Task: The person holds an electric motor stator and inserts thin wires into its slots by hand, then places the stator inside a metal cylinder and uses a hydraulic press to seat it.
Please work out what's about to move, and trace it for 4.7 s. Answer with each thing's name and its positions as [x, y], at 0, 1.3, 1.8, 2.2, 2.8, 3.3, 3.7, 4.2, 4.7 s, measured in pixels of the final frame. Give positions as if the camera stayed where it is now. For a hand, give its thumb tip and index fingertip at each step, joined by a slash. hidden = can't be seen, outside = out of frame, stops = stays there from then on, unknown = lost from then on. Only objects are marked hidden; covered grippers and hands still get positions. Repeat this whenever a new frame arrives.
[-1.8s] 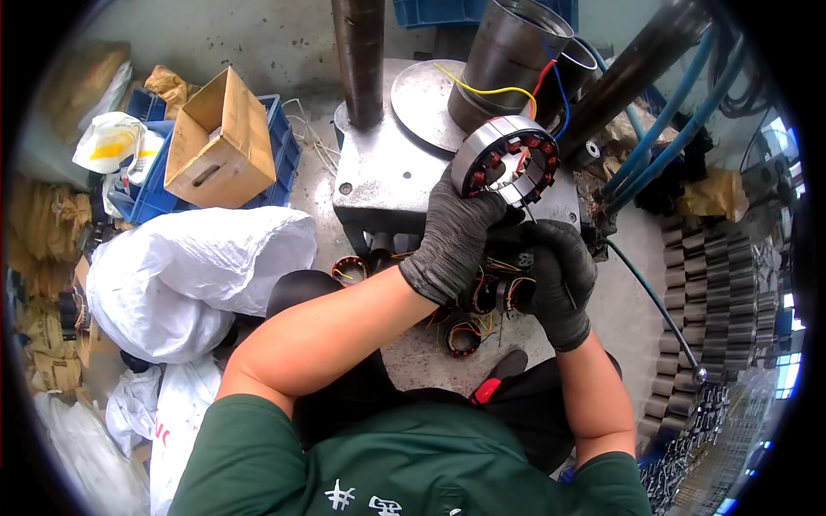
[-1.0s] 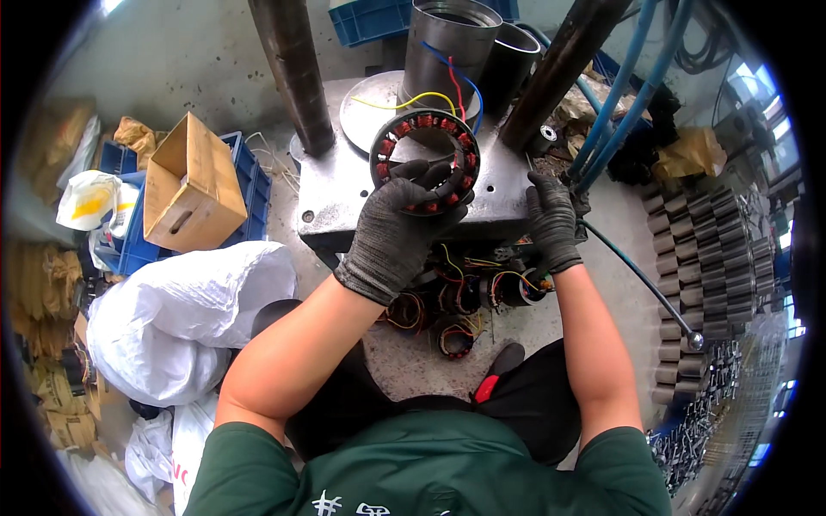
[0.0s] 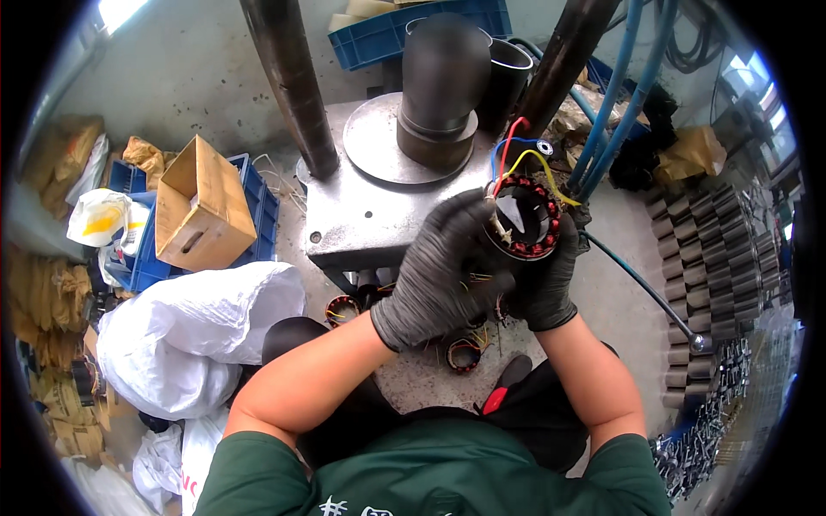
motor stator with colored wires: [521, 218] [490, 270] [490, 258] [491, 256] [495, 260] [495, 262] [486, 263] [493, 257] [519, 229]
left hand: [515, 287]/[498, 203] [467, 284]/[485, 259] [488, 270]/[475, 205] [473, 246]/[471, 215] [480, 248]/[477, 216] [473, 240]/[475, 213] [466, 243]/[469, 219] [470, 238]/[471, 209] [501, 290]/[517, 221]
right hand: [571, 211]/[510, 190] [499, 293]/[467, 236] [509, 285]/[480, 223] [476, 298]/[477, 227] [496, 295]/[478, 228] [479, 315]/[485, 227] [481, 307]/[475, 226] [467, 312]/[480, 226] [551, 276]/[508, 207]

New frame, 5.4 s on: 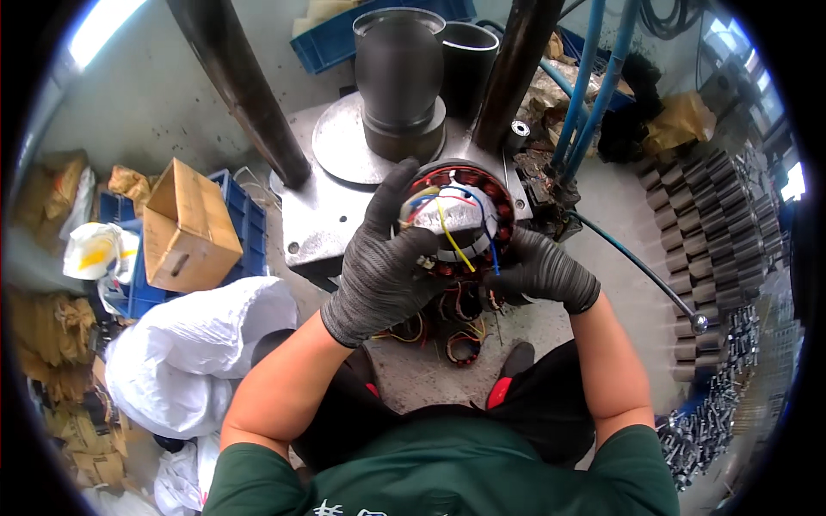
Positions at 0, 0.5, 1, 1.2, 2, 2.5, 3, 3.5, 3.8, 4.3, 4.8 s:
motor stator with colored wires: [456, 217] [370, 43] outside [408, 1] [398, 10] [403, 5] stops
shiny steel sleeve: hidden hidden hidden hidden hidden hidden [298, 385] [298, 385] [307, 371] [248, 404] [214, 173]
blue press lever with ball knob: [640, 263] [640, 263] [640, 263] [640, 263] [640, 263] [640, 263] [640, 263] [640, 263] [640, 263] [636, 241] [632, 200]
left hand: [452, 258]/[448, 206] [359, 104]/[330, 82] [375, 12]/[345, 1] [397, 22]/[371, 13] [395, 48]/[367, 25] [261, 174]/[264, 158] [320, 446]/[311, 438] [310, 392]/[326, 397] [312, 378]/[339, 375] [279, 408]/[267, 410] [170, 242]/[159, 250]
right hand: [487, 287]/[472, 239] [468, 314]/[454, 276] [462, 312]/[449, 285] [463, 309]/[452, 288] [461, 323]/[440, 284] [484, 320]/[470, 288] [524, 314]/[513, 304] [562, 267]/[553, 259] [604, 303]/[595, 287] [695, 283]/[703, 258] [704, 167]/[711, 158]

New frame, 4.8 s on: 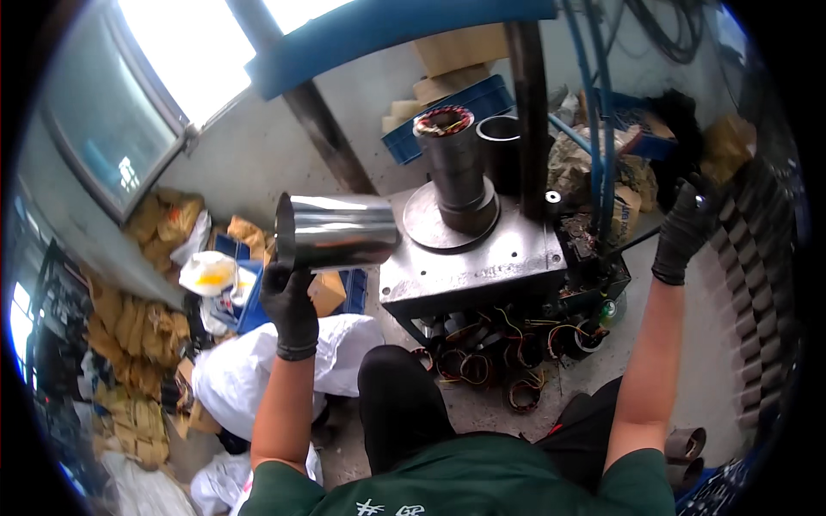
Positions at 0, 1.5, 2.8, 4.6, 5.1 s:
shiny steel sleeve: [337, 231] [429, 94] [431, 106] stops
blue press lever with ball knob: [645, 237] [653, 252] [638, 293] [645, 308] [646, 305]
left hand: [303, 266]/[295, 270] [412, 63]/[396, 76] [451, 234]/[431, 218] [465, 240]/[458, 230] [466, 240]/[459, 232]
right hand: [691, 182]/[699, 171] [686, 190]/[684, 183] [662, 351]/[656, 340] [662, 365]/[672, 370] [671, 364]/[663, 357]

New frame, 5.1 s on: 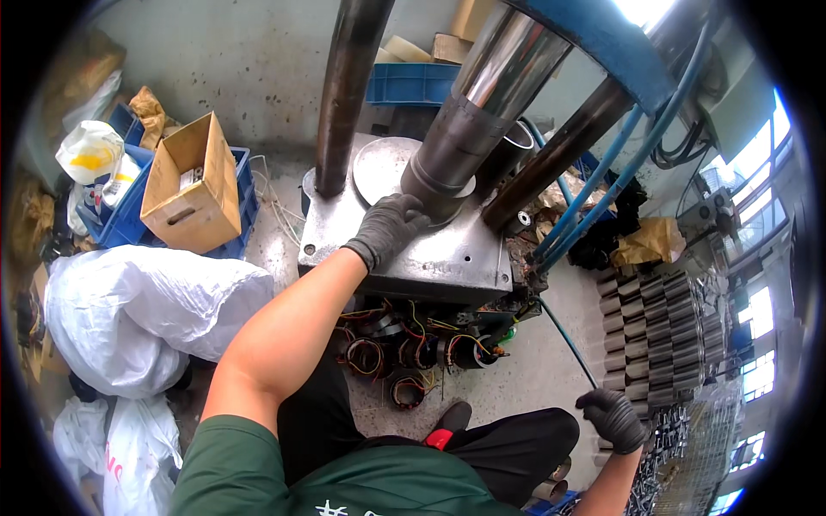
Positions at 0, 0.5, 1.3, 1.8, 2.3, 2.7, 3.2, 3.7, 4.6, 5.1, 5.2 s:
blue press lever with ball knob: [572, 350] [571, 350] [604, 299] [587, 329] [586, 333] [578, 346] stops
left hand: [425, 222]/[416, 208] [427, 222]/[418, 209] [429, 223]/[419, 210] [428, 226]/[420, 210] [407, 224]/[406, 204] [413, 221]/[410, 194] [424, 220]/[417, 194] stops
right hand: [589, 407]/[583, 400] [586, 413]/[581, 408] [667, 265]/[679, 241] [620, 354]/[624, 337] [608, 383]/[605, 361] [583, 410]/[584, 399] [585, 409]/[583, 395] [583, 414]/[578, 406] [582, 413]/[578, 409] [578, 414]/[583, 413] [579, 414]/[584, 413]

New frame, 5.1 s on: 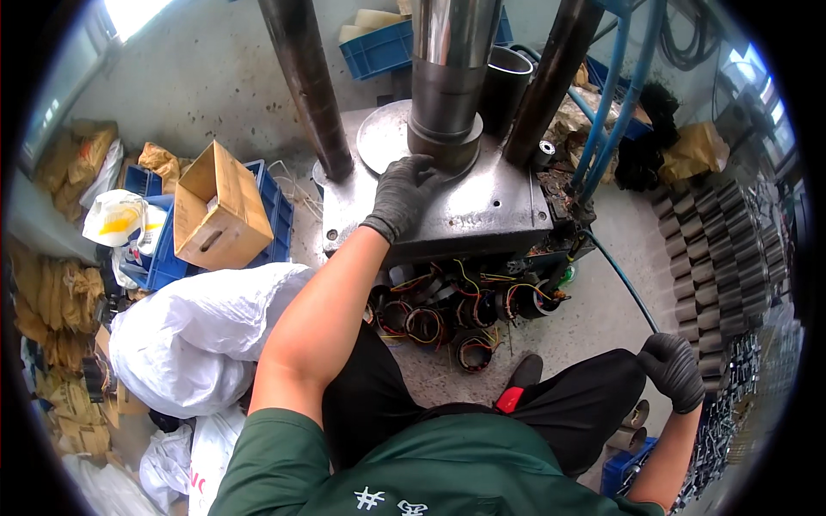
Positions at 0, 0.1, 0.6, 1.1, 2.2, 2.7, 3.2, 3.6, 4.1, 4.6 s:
right hand: [643, 359]/[648, 357] [644, 358]/[650, 357] [645, 355]/[654, 356] [652, 349]/[653, 344] [654, 350]/[643, 342] [653, 352]/[642, 343] [656, 349]/[644, 339] [660, 344]/[649, 334] stops

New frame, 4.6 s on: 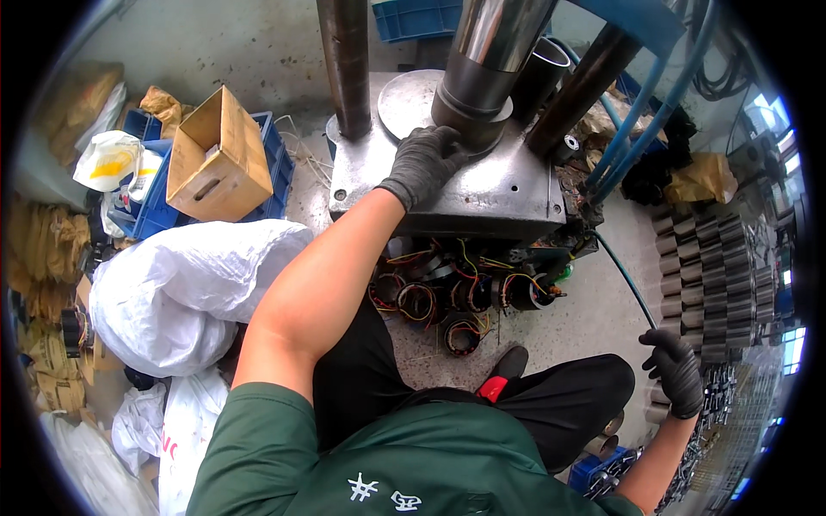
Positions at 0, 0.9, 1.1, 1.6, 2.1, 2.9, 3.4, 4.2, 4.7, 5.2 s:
dark steel cylinder housing: [476, 85] [476, 85] [476, 85] [476, 85] [476, 85] [476, 85] [476, 85] [474, 91] [474, 89] [495, 158]
shiny steel sleeve: [503, 30] [503, 30] [503, 30] [503, 30] [503, 30] [503, 30] [503, 30] [498, 24] [548, 87] [512, 233]
blue press lever with ball knob: [631, 285] [659, 219] [658, 218] [656, 221] [654, 221] [657, 221] [650, 253] [611, 252] stops
left hand: [462, 157]/[454, 139] [394, 155]/[381, 139] [418, 195]/[396, 156] [475, 294]/[506, 264] [478, 216]/[472, 170] [492, 244]/[499, 193] [490, 230]/[498, 187] [484, 199]/[489, 185] [492, 132]/[494, 123] [503, 174]/[501, 146]
right hand: [654, 355]/[643, 342] [724, 173]/[726, 166] [714, 167]/[722, 163] [712, 171]/[720, 174] [711, 170]/[719, 176] [713, 172]/[720, 176] [713, 249]/[716, 253] outside [544, 139]/[547, 100] [530, 277]/[527, 267]

